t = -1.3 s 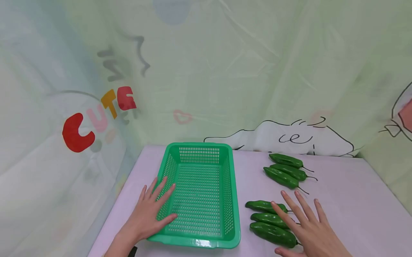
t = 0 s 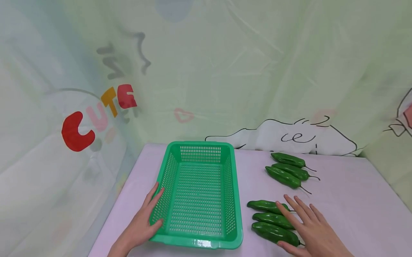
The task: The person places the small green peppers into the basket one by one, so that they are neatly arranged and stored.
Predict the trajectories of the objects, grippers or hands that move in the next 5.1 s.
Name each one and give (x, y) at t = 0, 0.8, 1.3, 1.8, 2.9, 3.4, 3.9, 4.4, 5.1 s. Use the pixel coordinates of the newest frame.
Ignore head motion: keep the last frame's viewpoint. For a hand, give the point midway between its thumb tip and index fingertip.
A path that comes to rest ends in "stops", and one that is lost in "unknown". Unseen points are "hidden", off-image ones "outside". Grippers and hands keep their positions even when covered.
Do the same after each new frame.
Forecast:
right hand: (284, 221) (289, 217) (291, 213) (293, 208) (304, 176) (308, 165) (311, 155) (309, 159) (305, 161)

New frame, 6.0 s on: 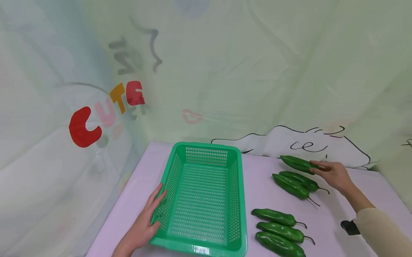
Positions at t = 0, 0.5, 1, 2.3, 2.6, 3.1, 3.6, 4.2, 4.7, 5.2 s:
small green pepper: (298, 163) (290, 162) (282, 160) (229, 150) (214, 147) (201, 149) (198, 150) (196, 159) (196, 165) (196, 166)
right hand: (318, 166) (312, 163) (304, 163) (250, 150) (235, 146) (220, 147) (217, 148) (214, 155) (213, 161) (213, 164)

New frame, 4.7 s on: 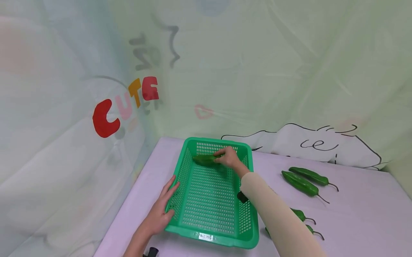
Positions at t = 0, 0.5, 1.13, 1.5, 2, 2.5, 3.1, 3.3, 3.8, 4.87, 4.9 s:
small green pepper: (310, 175) (310, 175) (310, 175) (310, 175) (310, 175) (310, 175) (310, 175) (310, 175) (312, 175) (306, 160) (305, 159)
right hand: (224, 157) (223, 160) (222, 152) (224, 146) (250, 141) (296, 149) (326, 170) (323, 173) (319, 176) (313, 161) (312, 160)

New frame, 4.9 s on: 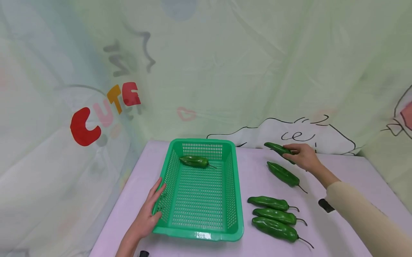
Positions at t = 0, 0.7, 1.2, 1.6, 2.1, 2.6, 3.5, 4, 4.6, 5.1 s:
small green pepper: (281, 151) (245, 144) (218, 140) (202, 144) (191, 153) (190, 162) (191, 169) (191, 168) (195, 171) (195, 171)
right hand: (292, 152) (258, 144) (233, 140) (217, 144) (206, 152) (203, 160) (204, 166) (204, 165) (206, 155) (221, 142)

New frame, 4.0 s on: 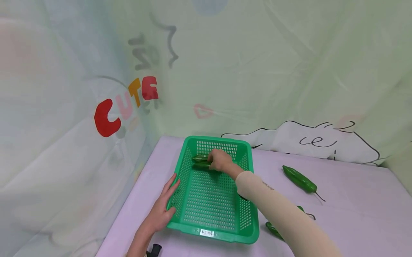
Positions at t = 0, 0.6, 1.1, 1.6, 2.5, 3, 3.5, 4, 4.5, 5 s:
small green pepper: (205, 166) (214, 177) stops
small green pepper: (300, 179) (300, 179) (300, 179) (300, 179) (299, 180) (299, 179) (292, 170) (268, 163) (248, 157) (226, 159)
right hand: (218, 164) (221, 154) (238, 142) (270, 148) (307, 177) (308, 180) (300, 171) (278, 164) (259, 159) (238, 161)

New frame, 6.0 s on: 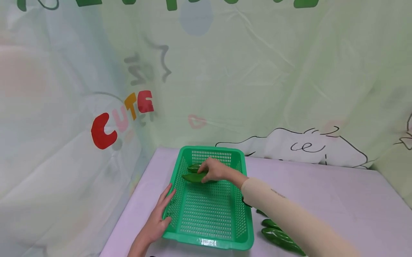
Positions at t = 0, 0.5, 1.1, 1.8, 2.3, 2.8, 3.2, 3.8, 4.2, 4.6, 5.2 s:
small green pepper: (198, 178) (198, 180) (199, 183) stops
right hand: (209, 176) (209, 178) (211, 184) (212, 187) (213, 183) (214, 174) (228, 167) (278, 171) (304, 195) (301, 206) (299, 210)

